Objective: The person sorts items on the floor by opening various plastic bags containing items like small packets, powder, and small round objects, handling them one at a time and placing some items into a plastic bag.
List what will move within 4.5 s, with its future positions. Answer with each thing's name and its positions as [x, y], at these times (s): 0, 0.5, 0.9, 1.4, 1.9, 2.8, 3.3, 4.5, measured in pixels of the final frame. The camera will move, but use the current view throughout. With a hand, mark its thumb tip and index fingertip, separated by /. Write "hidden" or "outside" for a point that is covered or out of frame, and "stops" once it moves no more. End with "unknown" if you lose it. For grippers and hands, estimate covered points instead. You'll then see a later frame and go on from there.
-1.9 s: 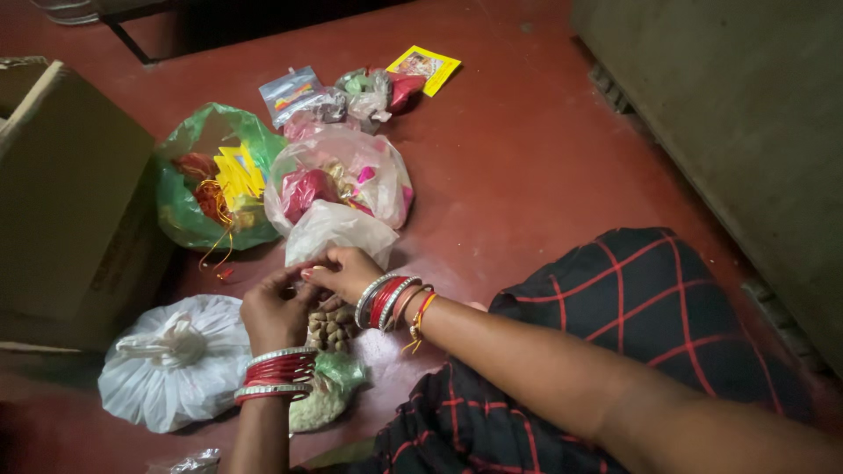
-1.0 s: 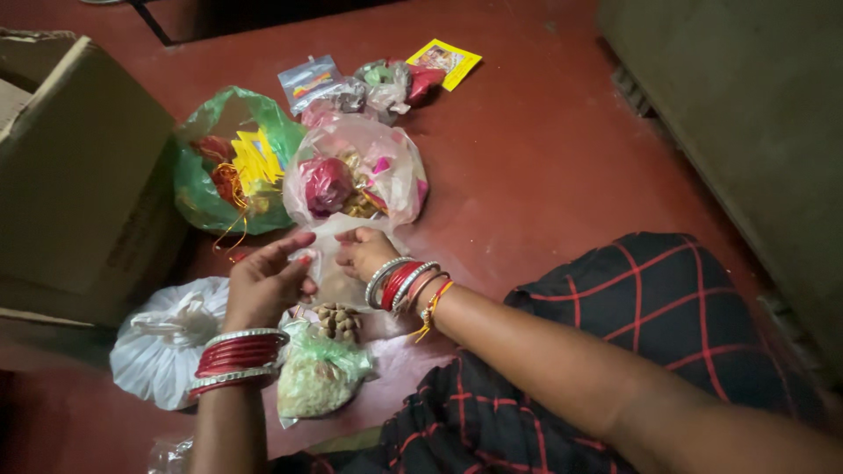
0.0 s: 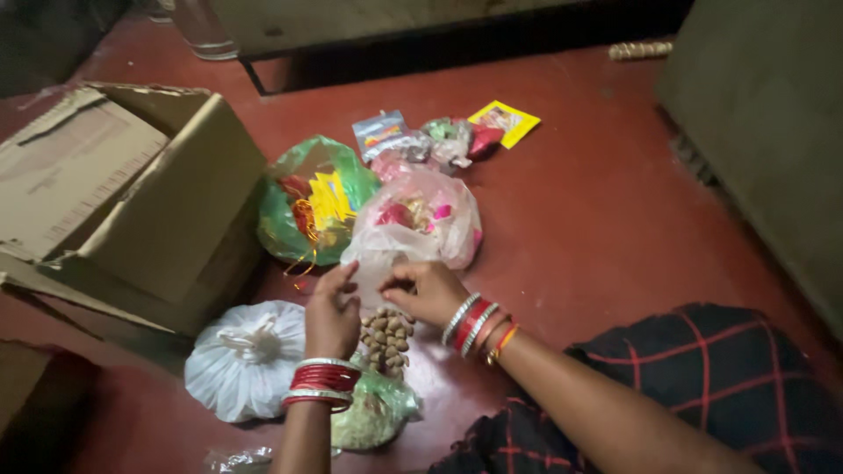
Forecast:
handful of round brown nuts: [385, 340] [385, 340] [385, 340] [385, 340] [385, 340] [385, 340] [407, 325] [416, 318]
left hand: [353, 299]/[355, 265] [353, 303]/[357, 282] [360, 319]/[367, 287] [372, 314]/[378, 290] [357, 329]/[359, 306] [367, 330]/[374, 322] [379, 321]/[377, 314] [390, 312]/[382, 315]
right hand: [389, 293]/[382, 284] [417, 315]/[395, 298] [427, 302]/[405, 264] [415, 293]/[399, 288] [421, 316]/[410, 303] [419, 335]/[417, 324] [409, 306]/[397, 301] [419, 291]/[410, 306]

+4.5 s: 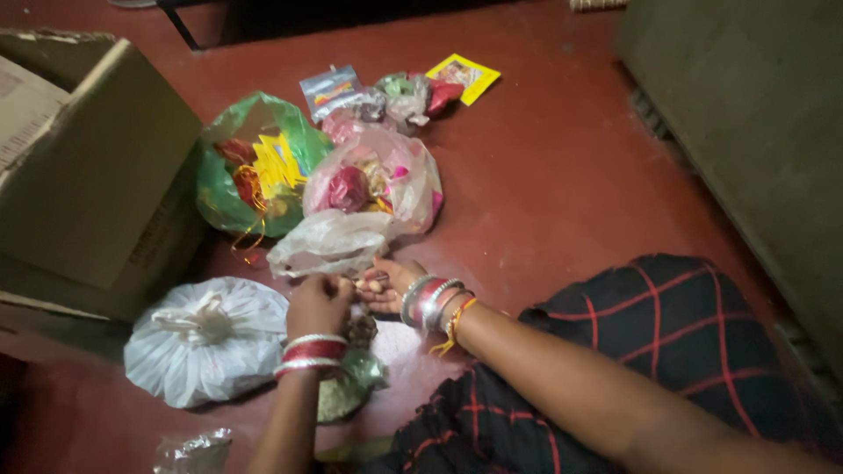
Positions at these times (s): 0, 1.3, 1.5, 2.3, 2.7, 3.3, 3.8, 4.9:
handful of round brown nuts: [371, 287] [361, 299] [361, 297] [349, 300] [349, 305] [349, 307] [350, 305] [339, 304]
left hand: [345, 282]/[337, 286] [343, 300]/[345, 292] [347, 302]/[345, 299] [329, 272]/[351, 281] [327, 272]/[349, 283] [329, 276]/[351, 286] [331, 277]/[346, 281] [333, 283]/[333, 271]
right hand: [376, 259]/[368, 275] [380, 275]/[379, 271] [380, 278]/[377, 273] [360, 287]/[345, 281] [364, 285]/[371, 289] [347, 291]/[355, 284] [375, 294]/[370, 289] [349, 281]/[355, 274]

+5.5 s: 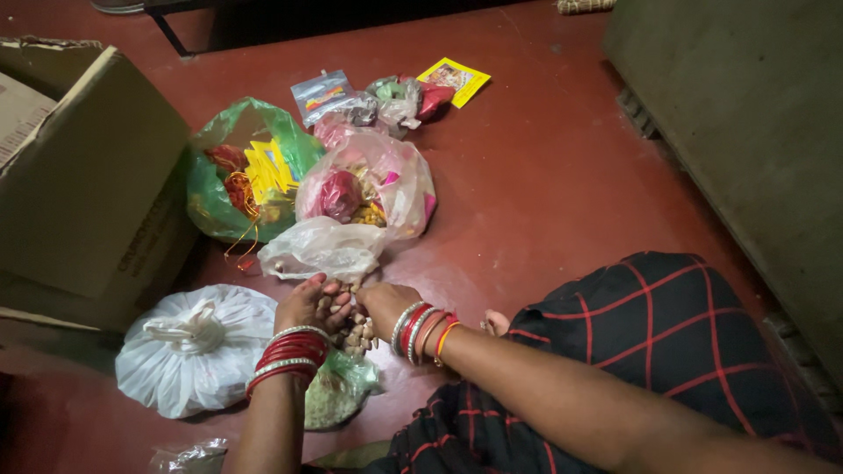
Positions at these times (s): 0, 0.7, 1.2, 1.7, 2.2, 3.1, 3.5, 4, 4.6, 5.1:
left hand: [320, 280]/[321, 276] [323, 282]/[332, 285] [314, 279]/[329, 282] [312, 283]/[322, 285] [309, 282]/[323, 288] [313, 281]/[325, 284] [315, 279]/[320, 279] [319, 284]/[327, 284] [328, 295]/[329, 283] [325, 283]/[326, 281]
right hand: [369, 311]/[366, 309] [358, 301]/[356, 294] [341, 288]/[343, 277] [362, 324]/[359, 314] [349, 317]/[348, 308] [325, 294]/[327, 286] [338, 290]/[339, 282] [371, 312]/[361, 307] [343, 296]/[356, 289] [338, 293]/[345, 284]

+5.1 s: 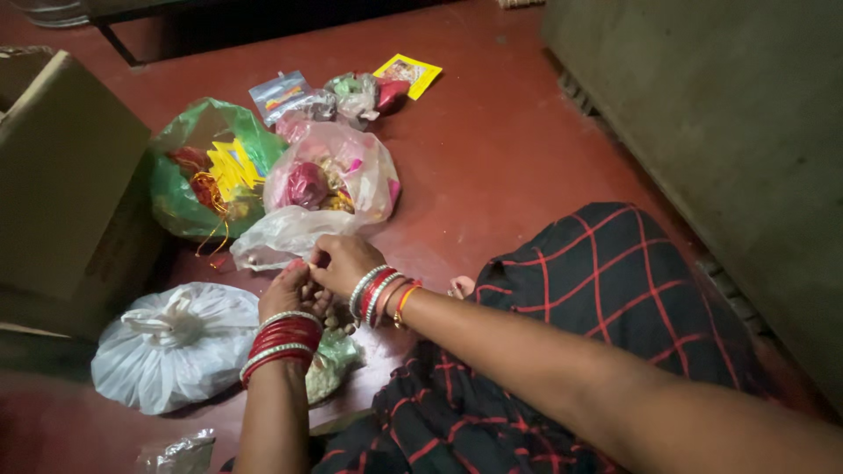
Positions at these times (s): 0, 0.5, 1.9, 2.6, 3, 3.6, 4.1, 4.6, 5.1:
left hand: [301, 265]/[302, 263] [287, 269]/[293, 270] [311, 280]/[310, 271] [311, 273]/[310, 270] [309, 272]/[311, 270] [299, 271]/[324, 271] [300, 275]/[323, 277] [314, 284]/[312, 273] [299, 277]/[302, 277]
right hand: [313, 269]/[320, 261] [326, 287]/[334, 277] [324, 272]/[331, 267] [321, 278]/[322, 273] [319, 279]/[322, 275] [315, 278]/[317, 271] [317, 276]/[318, 272] [330, 285]/[336, 278] [346, 308]/[347, 297]

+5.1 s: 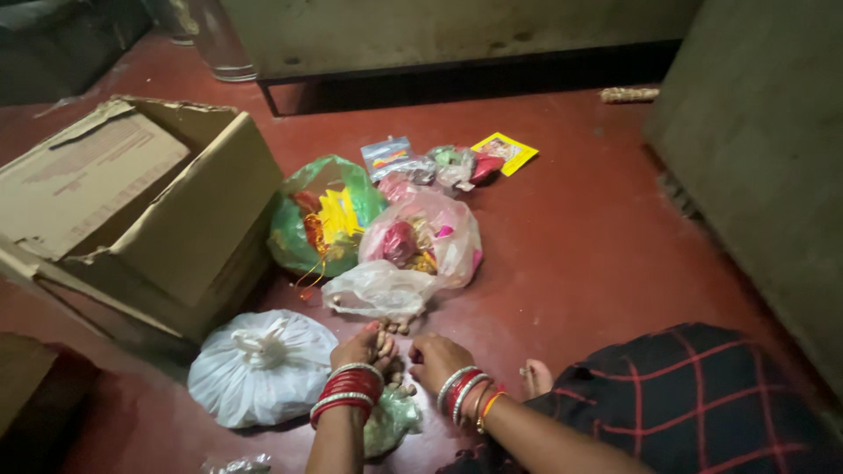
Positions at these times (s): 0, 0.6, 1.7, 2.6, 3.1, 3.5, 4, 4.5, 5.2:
left hand: [373, 325]/[375, 326] [375, 323]/[381, 325] [374, 326]/[382, 322] [372, 331]/[379, 333] [364, 324]/[381, 330] [365, 324]/[371, 326] [362, 325]/[368, 327] [364, 322]/[380, 326] [352, 328]/[362, 324]
right hand: [413, 368]/[416, 357] [414, 396]/[417, 388] [401, 374]/[406, 359] [397, 343]/[409, 337] [397, 332]/[401, 321] [406, 375]/[406, 361] [401, 365]/[407, 352] [395, 334]/[403, 325] [402, 378]/[402, 357]

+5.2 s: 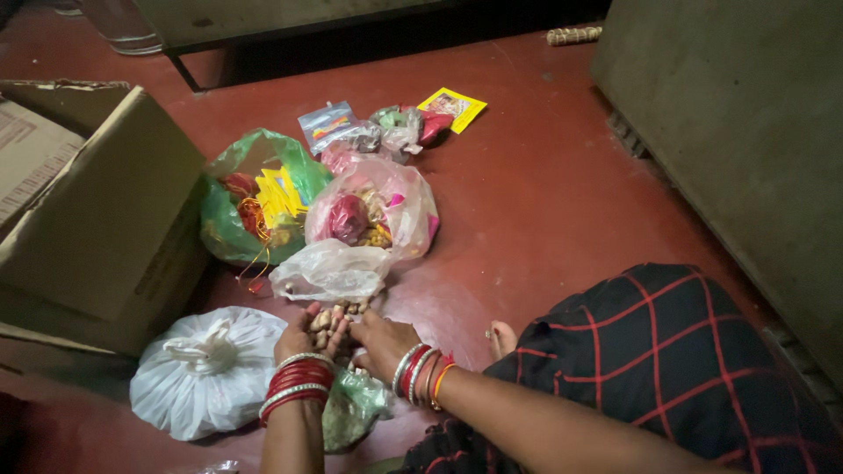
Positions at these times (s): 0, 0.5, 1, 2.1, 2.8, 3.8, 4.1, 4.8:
handful of round brown nuts: [327, 325] [329, 325] [331, 325] [325, 324] [327, 324] [316, 324] [317, 326] [307, 326]
small light green bag of grains: [352, 409] [354, 414] [353, 419] [349, 427] stops
left hand: [305, 312]/[316, 306] [307, 311]/[317, 308] [305, 310]/[316, 304] [308, 311]/[317, 307] [308, 308]/[315, 306] [299, 310]/[306, 304] [301, 312]/[308, 304] [292, 310]/[298, 305]
right hand: [360, 357]/[357, 335] [347, 377]/[352, 356] [358, 384]/[354, 360] [352, 330]/[351, 318] [355, 369]/[350, 358] [345, 336]/[346, 319] [350, 363]/[346, 336] [341, 399]/[328, 373]

